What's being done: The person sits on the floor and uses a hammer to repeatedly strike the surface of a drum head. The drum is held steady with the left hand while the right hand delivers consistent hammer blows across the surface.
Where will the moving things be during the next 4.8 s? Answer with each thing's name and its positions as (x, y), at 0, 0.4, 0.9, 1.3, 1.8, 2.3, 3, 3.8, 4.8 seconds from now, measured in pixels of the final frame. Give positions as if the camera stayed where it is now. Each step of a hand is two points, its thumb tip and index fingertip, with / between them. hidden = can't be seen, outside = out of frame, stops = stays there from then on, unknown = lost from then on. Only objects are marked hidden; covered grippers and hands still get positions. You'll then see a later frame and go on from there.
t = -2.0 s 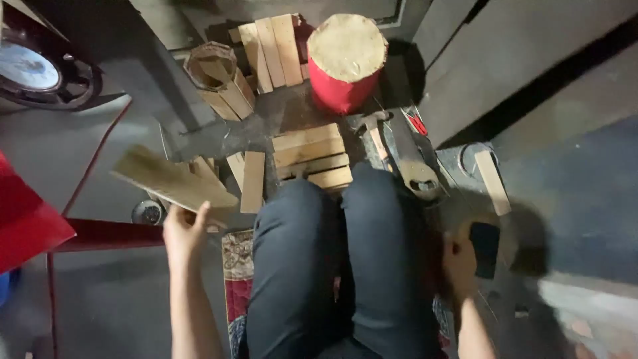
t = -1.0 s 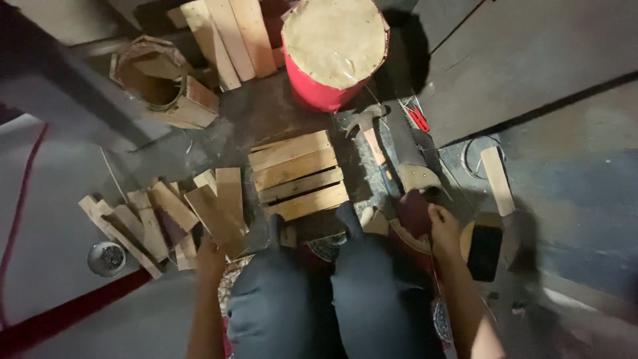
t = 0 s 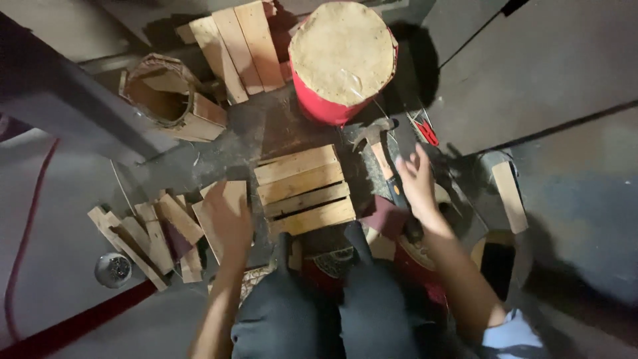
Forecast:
red drum with tan hide head: (342, 62) (342, 62) (341, 59) (339, 59) (293, 180) stops
claw hammer: (387, 172) (387, 172) (387, 172) (387, 172) (387, 172) (387, 172) (387, 166) (486, 179) (383, 321)
left hand: (241, 196)/(224, 180) (298, 100)/(279, 83) (315, 75)/(291, 58) (299, 96)/(267, 64) (257, 211)/(234, 184) (255, 207)/(233, 183) (252, 210)/(227, 184) (251, 209)/(230, 183) (257, 213)/(233, 184)
right hand: (398, 156)/(420, 146) (380, 68)/(404, 62) (380, 58)/(393, 55) (396, 81)/(407, 63) (342, 206)/(355, 179) (395, 170)/(398, 162) (382, 159)/(390, 161) (460, 154)/(481, 157) (347, 287)/(355, 294)

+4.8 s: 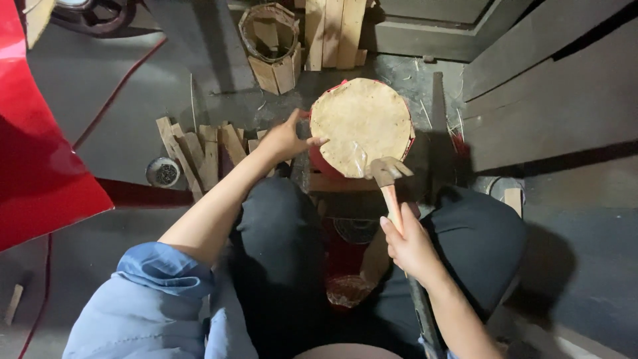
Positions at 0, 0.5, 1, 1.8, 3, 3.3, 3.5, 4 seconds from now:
claw hammer: (407, 251) (401, 254) (416, 256) (420, 254) (418, 254) (417, 254) (412, 249) (373, 226)
left hand: (327, 142)/(310, 118) (295, 120)/(274, 130) (320, 197)/(326, 158) (353, 216)/(349, 171) (340, 203)/(348, 171) (340, 202)/(348, 172) (344, 202)/(349, 172) (347, 218)/(353, 187)
right hand: (383, 220)/(388, 227) (382, 218)/(384, 224) (396, 214)/(397, 225) (412, 204)/(399, 219) (411, 205)/(398, 219) (411, 204)/(399, 219) (405, 198)/(392, 213) (354, 182)/(347, 192)

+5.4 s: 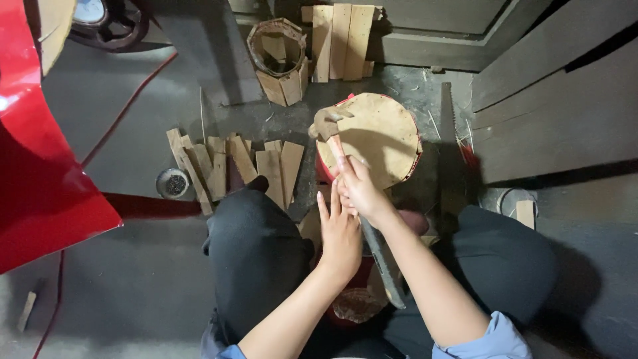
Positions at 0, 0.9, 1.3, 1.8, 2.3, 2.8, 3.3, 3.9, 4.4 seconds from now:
claw hammer: (359, 202) (373, 175) (370, 176) (389, 185) (460, 224) (435, 227) (437, 229) (426, 267) (426, 265)
right hand: (341, 156)/(334, 173) (370, 127)/(359, 142) (367, 129)/(356, 144) (388, 132)/(375, 149) (452, 173)/(444, 184) (419, 181)/(415, 193) (424, 186)/(419, 194) (408, 225)/(405, 231) (402, 226)/(401, 229)

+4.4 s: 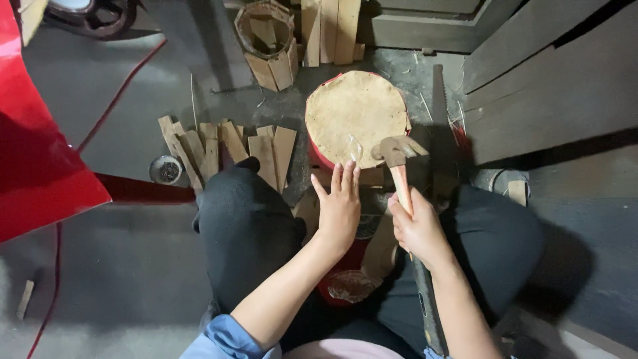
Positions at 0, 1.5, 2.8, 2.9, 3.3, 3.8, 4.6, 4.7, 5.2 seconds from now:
claw hammer: (414, 239) (425, 250) (395, 242) (386, 242) (380, 239) (379, 240) (428, 242) (421, 241) (415, 244)
left hand: (350, 200)/(357, 170) (313, 109)/(294, 102) (327, 132)/(299, 129) (327, 131)/(305, 131) (328, 128)/(301, 129) (326, 130)/(295, 130) stops
right hand: (391, 202)/(389, 206) (400, 207)/(402, 211) (366, 205)/(370, 209) (360, 201)/(364, 206) (356, 199)/(359, 207) (352, 198)/(353, 205) (407, 201)/(408, 206) (400, 203)/(401, 208) (392, 206)/(394, 209)

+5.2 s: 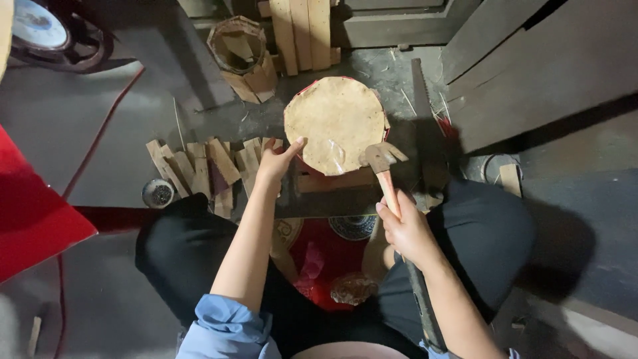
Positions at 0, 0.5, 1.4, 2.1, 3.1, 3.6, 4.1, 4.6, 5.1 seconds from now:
claw hammer: (404, 241) (402, 243) (404, 239) (416, 190) (404, 185) (402, 185) (374, 184) (366, 188) (365, 190)
left hand: (304, 136)/(273, 140) (304, 137)/(273, 142) (316, 144)/(272, 139) (322, 151)/(282, 138) (323, 148)/(290, 137) stops
right hand: (377, 206)/(380, 209) (378, 205)/(379, 210) (379, 203)/(379, 207) (397, 142)/(400, 150) (388, 146)/(388, 149) (387, 146)/(387, 150) (355, 153)/(354, 157) (345, 162)/(353, 160) (349, 160)/(357, 153)

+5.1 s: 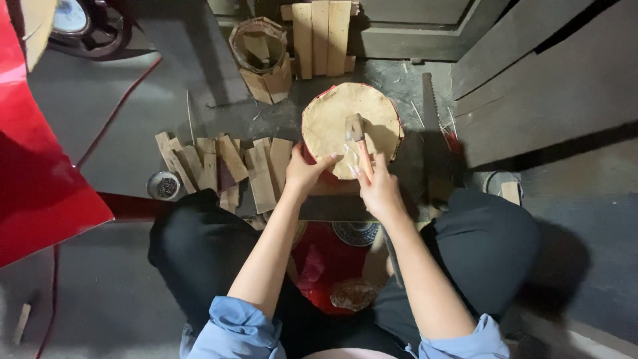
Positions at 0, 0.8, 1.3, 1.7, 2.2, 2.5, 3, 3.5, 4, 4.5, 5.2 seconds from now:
claw hammer: (376, 197) (374, 177) (373, 180) (372, 181) (375, 180) (379, 183) (366, 186) (368, 153) (357, 156) (357, 157) (370, 187)
left hand: (338, 154)/(303, 141) (340, 153)/(306, 138) (340, 152)/(304, 138) (339, 153)/(303, 139) (339, 154)/(302, 140) (336, 153)/(300, 140) (339, 155)/(304, 139) (341, 151)/(303, 134) (341, 152)/(302, 131) (339, 152)/(300, 122) (338, 151)/(301, 124)
right hand: (363, 167)/(370, 160) (364, 148)/(368, 145) (359, 147)/(373, 138) (374, 174)/(385, 204) (359, 202)/(361, 200) (366, 209)/(373, 211) (350, 198)/(356, 207) (357, 145)/(357, 168) (344, 153)/(349, 171) (341, 160)/(349, 175) (355, 191)/(361, 203)

